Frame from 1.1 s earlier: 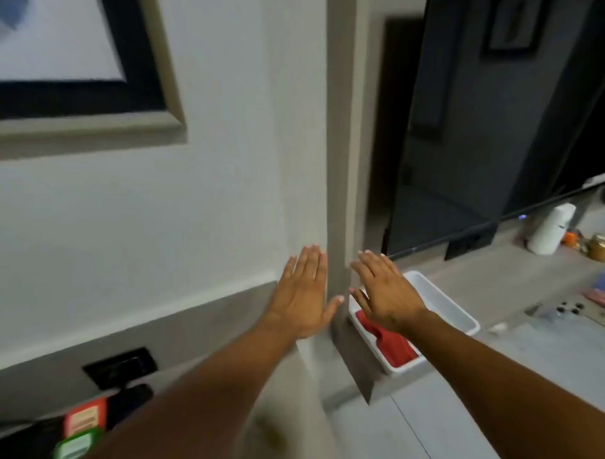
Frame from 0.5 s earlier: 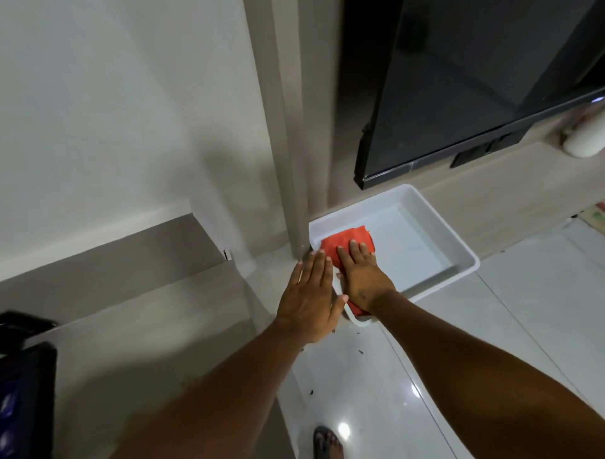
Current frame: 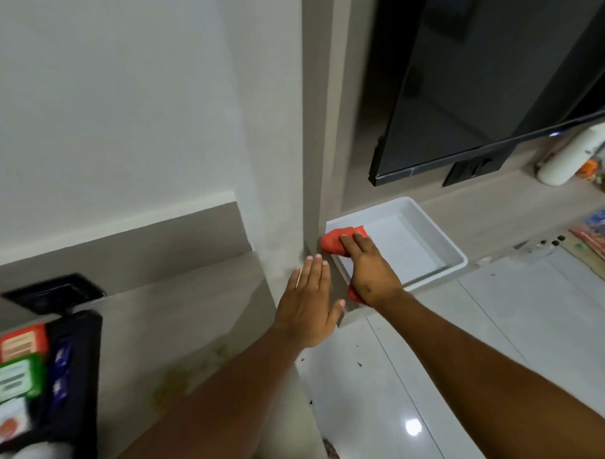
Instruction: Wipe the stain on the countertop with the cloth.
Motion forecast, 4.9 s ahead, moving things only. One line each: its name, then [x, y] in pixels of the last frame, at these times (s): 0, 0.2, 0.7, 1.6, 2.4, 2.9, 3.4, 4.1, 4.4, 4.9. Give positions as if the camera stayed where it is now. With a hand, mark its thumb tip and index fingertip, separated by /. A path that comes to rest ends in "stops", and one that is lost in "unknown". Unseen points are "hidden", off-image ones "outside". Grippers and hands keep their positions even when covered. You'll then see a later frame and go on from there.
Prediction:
red cloth: [348, 257] [313, 322] outside [251, 362] [190, 337] [170, 323] [147, 356] [175, 374] [180, 411] [188, 441]
left hand: [341, 298]/[325, 261] [298, 359]/[279, 314] outside outside outside outside outside outside outside outside
right hand: [344, 270]/[347, 232] [306, 360]/[309, 291] outside/[260, 430] [238, 357]/[246, 328] [189, 343]/[180, 323] [169, 327]/[161, 314] [151, 358]/[138, 349] [175, 376]/[161, 364] [175, 426]/[159, 415] [178, 458]/[162, 438]

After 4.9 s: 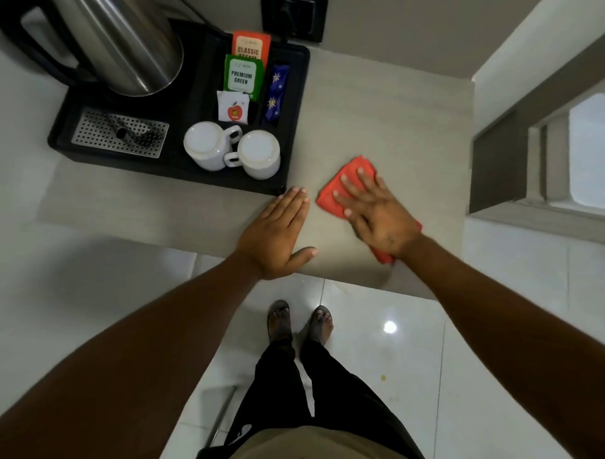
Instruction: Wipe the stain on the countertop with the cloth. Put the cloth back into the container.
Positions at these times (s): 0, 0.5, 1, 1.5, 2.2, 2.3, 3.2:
red cloth: [365, 204] [352, 227] [360, 233] [415, 228] [434, 187] [446, 176] outside
left hand: [314, 247]/[305, 199] [296, 254]/[293, 207] [293, 245]/[294, 207] [292, 245]/[293, 207] [358, 223]/[352, 185] [392, 204]/[385, 167] [589, 140]/[580, 97]
right hand: [351, 211]/[341, 192] [339, 228]/[331, 205] [342, 229]/[340, 206] [406, 215]/[412, 195] [428, 183]/[426, 159] [448, 170]/[448, 145] [600, 107]/outside

